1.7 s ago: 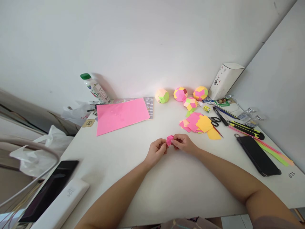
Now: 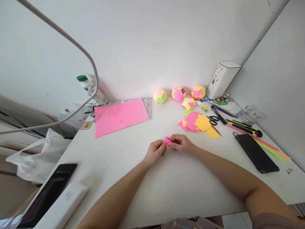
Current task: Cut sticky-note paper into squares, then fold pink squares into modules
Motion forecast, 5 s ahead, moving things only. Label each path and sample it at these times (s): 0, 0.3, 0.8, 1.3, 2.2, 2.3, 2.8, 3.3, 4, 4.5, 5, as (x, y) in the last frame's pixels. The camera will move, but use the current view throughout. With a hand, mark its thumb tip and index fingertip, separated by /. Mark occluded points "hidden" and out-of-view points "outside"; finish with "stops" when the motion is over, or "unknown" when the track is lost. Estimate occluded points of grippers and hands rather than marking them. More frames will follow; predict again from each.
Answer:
left hand: (166, 143)/(166, 150) (167, 144)/(167, 150) (167, 143)/(167, 149) (169, 143)/(167, 148) (170, 144)/(166, 150) (170, 144)/(166, 150) (170, 144)/(164, 150) (169, 143)/(163, 150) (169, 142)/(167, 145) (167, 141)/(162, 144) (168, 141)/(168, 139)

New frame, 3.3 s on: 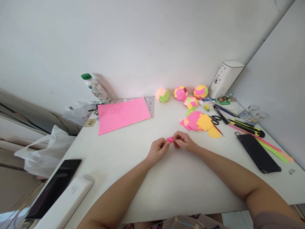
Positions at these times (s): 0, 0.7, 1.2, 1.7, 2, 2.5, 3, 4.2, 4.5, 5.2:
left hand: (171, 142)/(165, 148) (171, 141)/(169, 144) (169, 139)/(164, 143) (170, 139)/(170, 137) (169, 141)/(170, 135) (171, 143)/(171, 135) (170, 142)/(170, 136) (170, 143)/(167, 146) (173, 144)/(169, 146) (170, 142)/(166, 144)
right hand: (175, 143)/(175, 142) (171, 141)/(173, 143) (172, 143)/(173, 141) (172, 144)/(169, 144) (171, 143)/(169, 143) (171, 142)/(173, 142) (171, 141)/(172, 143) (173, 144)/(173, 143) (173, 145)/(174, 145) (175, 141)/(175, 140)

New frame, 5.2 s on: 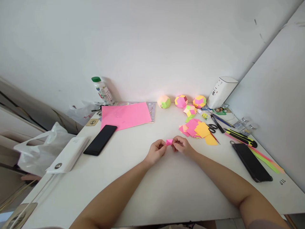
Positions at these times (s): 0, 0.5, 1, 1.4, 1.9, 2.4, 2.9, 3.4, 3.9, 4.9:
small folded pink paper module: (169, 142) (171, 143) (169, 142) (169, 143) (168, 142) (168, 142) (164, 139) (151, 124) stops
left hand: (169, 146)/(165, 148) (167, 144)/(164, 149) (163, 140)/(162, 147) (166, 140)/(164, 144) (166, 139)/(164, 144) (161, 137)/(162, 144) (172, 154)/(164, 158) (172, 155)/(165, 158) (172, 155)/(166, 158) (173, 152)/(165, 157)
right hand: (173, 146)/(173, 144) (173, 145)/(170, 140) (173, 141)/(172, 147) (172, 141)/(172, 147) (172, 141)/(173, 142) (172, 141)/(173, 143) (167, 136)/(169, 138) (152, 124)/(154, 125) (155, 124)/(155, 124) (163, 141)/(162, 141)

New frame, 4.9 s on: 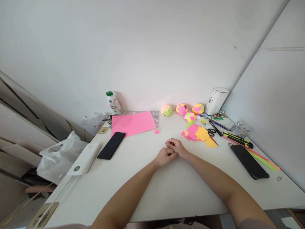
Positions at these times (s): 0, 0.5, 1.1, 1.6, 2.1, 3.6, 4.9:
pink paper square: hidden hidden hidden hidden (179, 146) (172, 146) (173, 148)
left hand: (177, 154)/(169, 159) (171, 150)/(170, 157) (171, 151)/(172, 156) (170, 148)/(171, 154) (172, 144)/(178, 145) (172, 145)/(169, 152) (172, 146)/(170, 149)

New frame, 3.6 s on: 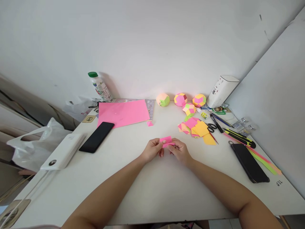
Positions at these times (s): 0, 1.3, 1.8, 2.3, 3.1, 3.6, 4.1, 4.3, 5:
left hand: (166, 140)/(162, 148) (165, 142)/(163, 145) (159, 135)/(159, 143) (165, 141)/(163, 145) (164, 138)/(164, 144) (166, 142)/(165, 145) stops
right hand: (168, 145)/(166, 146) (167, 145)/(172, 149) (170, 143)/(170, 145) (169, 146)/(167, 144) (167, 145)/(166, 144) (168, 143)/(168, 140) (169, 143)/(168, 144) stops

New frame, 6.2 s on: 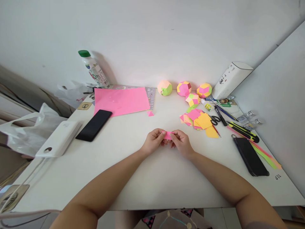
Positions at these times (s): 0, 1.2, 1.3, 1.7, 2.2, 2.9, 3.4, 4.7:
pink paper square: (168, 135) (167, 136) (167, 136) (167, 135) (168, 134) (168, 134) (172, 130) (166, 131)
left hand: (167, 132)/(166, 136) (170, 137)/(167, 142) (171, 138)/(168, 142) (170, 138)/(168, 142) (169, 138)/(166, 143) (169, 137)/(166, 142) (163, 129)/(162, 133) (165, 130)/(166, 136)
right hand: (171, 134)/(170, 137) (171, 135)/(171, 138) (171, 135)/(171, 138) (171, 135)/(171, 138) (170, 141)/(169, 141) (170, 138)/(170, 140) (173, 133)/(174, 138) (171, 137)/(172, 129)

